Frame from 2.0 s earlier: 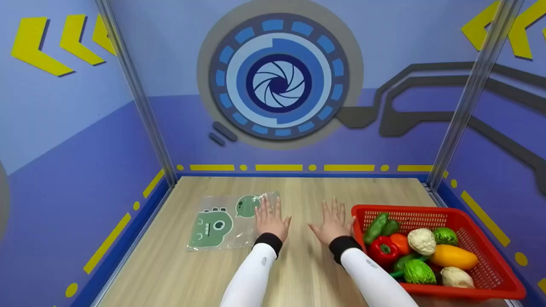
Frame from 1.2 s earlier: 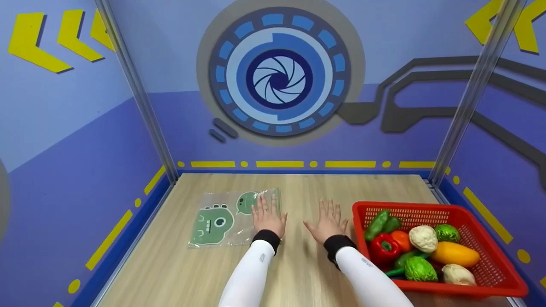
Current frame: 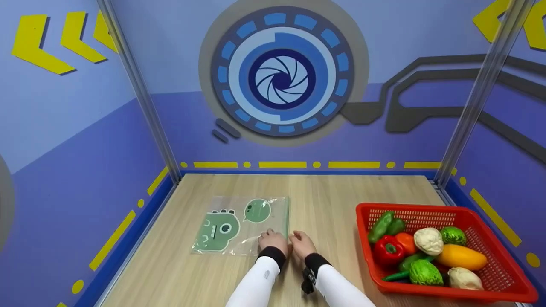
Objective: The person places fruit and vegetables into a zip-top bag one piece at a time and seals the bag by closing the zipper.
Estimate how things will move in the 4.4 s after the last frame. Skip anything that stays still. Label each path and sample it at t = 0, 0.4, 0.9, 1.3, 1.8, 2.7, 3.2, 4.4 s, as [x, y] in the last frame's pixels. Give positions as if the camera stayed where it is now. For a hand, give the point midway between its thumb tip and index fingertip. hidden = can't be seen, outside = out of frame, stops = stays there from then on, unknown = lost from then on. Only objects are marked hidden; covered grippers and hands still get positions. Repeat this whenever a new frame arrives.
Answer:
clear zip-top bag with green dinosaur print: [241, 225] [246, 229] [251, 240] [252, 243] [255, 241] [253, 240] stops
red plastic basket: [441, 251] [441, 251] [441, 251] [441, 251] [441, 251] [441, 251] [440, 250] [379, 242]
left hand: [286, 245] [287, 245] [299, 249] [294, 239] [280, 227] [276, 218] [275, 218] [273, 214]
right hand: [296, 236] [297, 237] [305, 241] [301, 247] [301, 245] [318, 226] [363, 226] [311, 238]

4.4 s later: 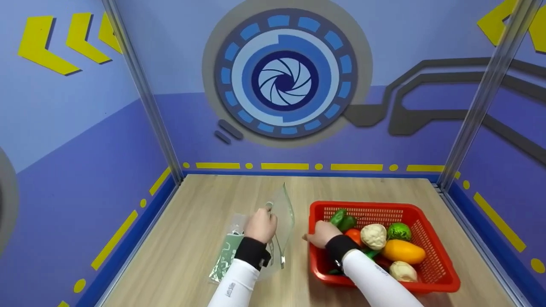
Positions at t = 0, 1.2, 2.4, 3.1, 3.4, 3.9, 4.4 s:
red plastic basket: [381, 246] [344, 239] stops
white cauliflower: [374, 236] [374, 236] [337, 231] [337, 232] [335, 229] [320, 215] [290, 216]
left hand: [275, 215] [277, 217] [286, 220] stops
right hand: [312, 240] [290, 232] [329, 231] [330, 238] [328, 232] [313, 215] [287, 207]

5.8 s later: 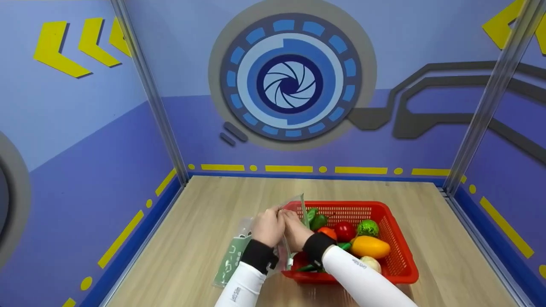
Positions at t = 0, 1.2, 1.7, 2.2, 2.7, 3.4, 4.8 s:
green cabbage: [331, 262] [331, 262] [331, 262] [331, 262] [328, 257] [330, 236] [292, 224]
right hand: [281, 229] [298, 219] [320, 231] [321, 258] [322, 265] [324, 240] [286, 227]

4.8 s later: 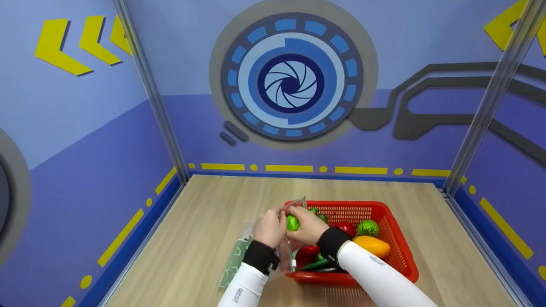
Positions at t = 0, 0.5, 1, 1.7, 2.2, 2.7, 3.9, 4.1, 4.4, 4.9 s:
red bell pepper: [307, 254] [307, 254] [307, 254] [307, 254] [307, 254] [307, 254] [304, 247] [304, 246] [306, 236] [325, 212]

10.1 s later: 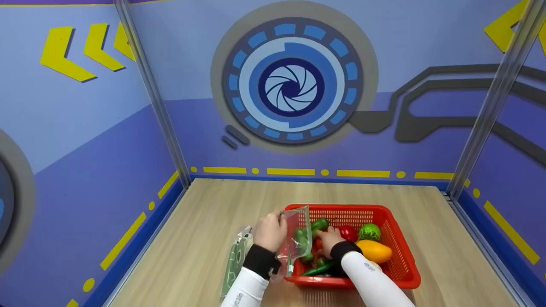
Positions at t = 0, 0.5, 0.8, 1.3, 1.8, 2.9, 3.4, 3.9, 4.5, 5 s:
orange-red tomato: [322, 242] [320, 237] [324, 233] [328, 221] [312, 213] hidden [249, 242] stops
right hand: [319, 249] [318, 240] [322, 233] [326, 220] [308, 215] unknown

